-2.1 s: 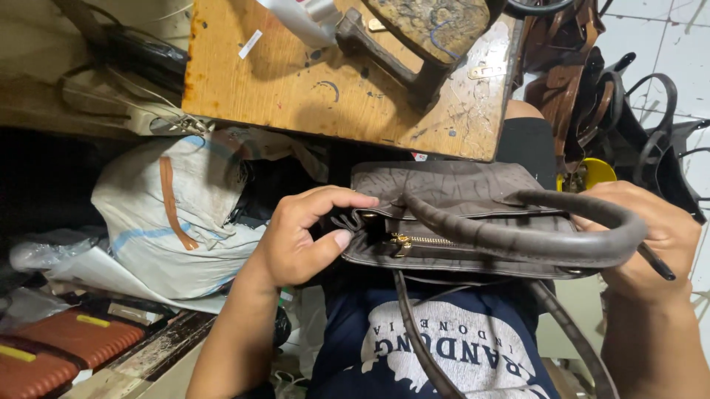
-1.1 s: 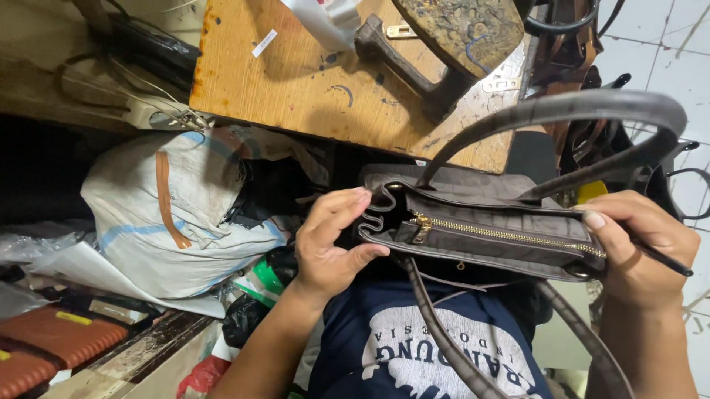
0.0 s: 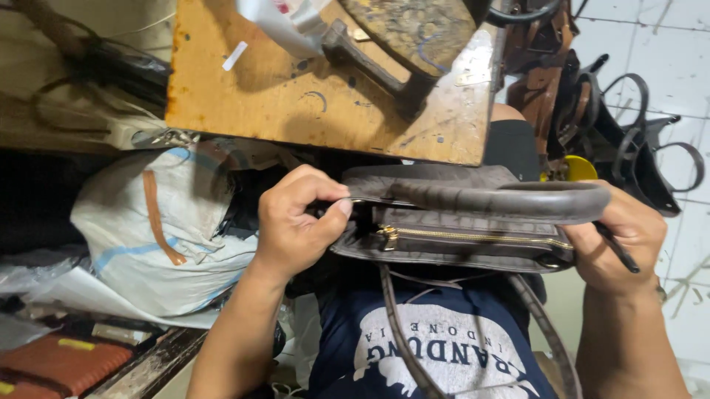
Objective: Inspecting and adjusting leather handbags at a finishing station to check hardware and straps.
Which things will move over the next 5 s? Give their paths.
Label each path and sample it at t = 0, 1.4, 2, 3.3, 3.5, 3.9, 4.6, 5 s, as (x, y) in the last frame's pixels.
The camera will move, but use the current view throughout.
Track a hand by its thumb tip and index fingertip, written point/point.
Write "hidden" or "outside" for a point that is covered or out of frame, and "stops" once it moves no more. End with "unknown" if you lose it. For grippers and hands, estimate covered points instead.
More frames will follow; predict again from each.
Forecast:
gray-brown textured leather handbag: (455, 222) (456, 221) (447, 215) (448, 233) (438, 222) (438, 217) (441, 231) (448, 235)
black pen: (616, 246) (621, 255) (611, 244) (610, 235) (597, 189) (615, 161) (620, 151) (488, 277)
left hand: (346, 198)/(345, 200) (355, 234)/(335, 184) (356, 242)/(339, 184) (364, 209)/(356, 203) (353, 175)/(352, 165) (364, 194)/(339, 140) (371, 214)/(325, 133) (372, 213)/(321, 131)
right hand: (567, 212)/(563, 212) (561, 236)/(549, 191) (540, 224)/(541, 184) (530, 215)/(536, 179) (524, 176)/(526, 152) (546, 155)/(536, 142) (578, 153)/(580, 119) (472, 220)/(469, 204)

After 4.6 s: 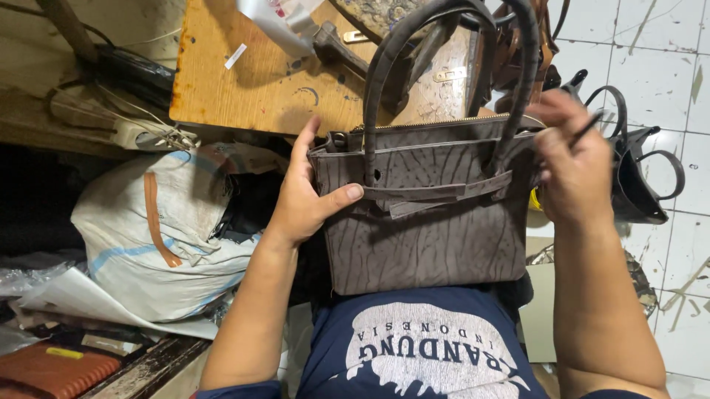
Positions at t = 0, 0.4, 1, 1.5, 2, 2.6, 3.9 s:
gray-brown textured leather handbag: (424, 208) (430, 208) (428, 206) (425, 203) (422, 199) (421, 195) (433, 190)
black pen: (584, 130) (466, 243) (482, 253) (472, 236) (469, 225) (450, 222) hidden
left hand: (357, 190)/(317, 119) (359, 189)/(313, 117) (368, 192)/(303, 116) (370, 187)/(303, 113) (369, 183)/(303, 111) (372, 179)/(316, 129) (406, 168)/(413, 164)
right hand: (546, 132)/(547, 104) (451, 191)/(446, 174) (458, 202)/(445, 196) (453, 191)/(442, 185) (450, 179)/(444, 172) (444, 168)/(443, 167) (565, 62)/(567, 66)

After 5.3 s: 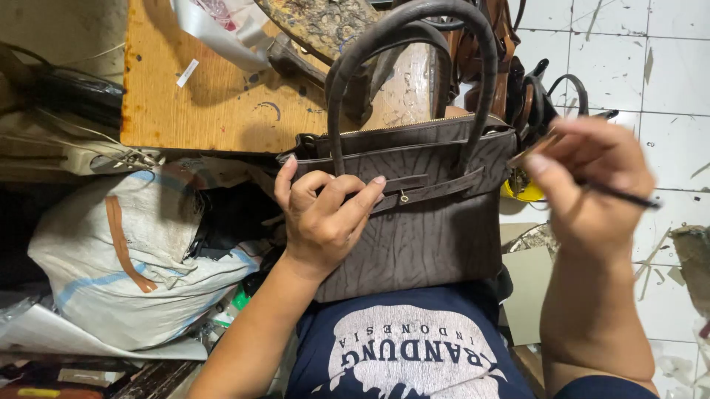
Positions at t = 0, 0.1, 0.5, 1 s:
black pen: (616, 194) (564, 212) (454, 208) hidden
small gold metal plate: (532, 150) (485, 175) (397, 189) (398, 190)
right hand: (531, 153)/(559, 129) (486, 180)/(504, 168) (422, 195)/(417, 189) (425, 192)/(411, 181)

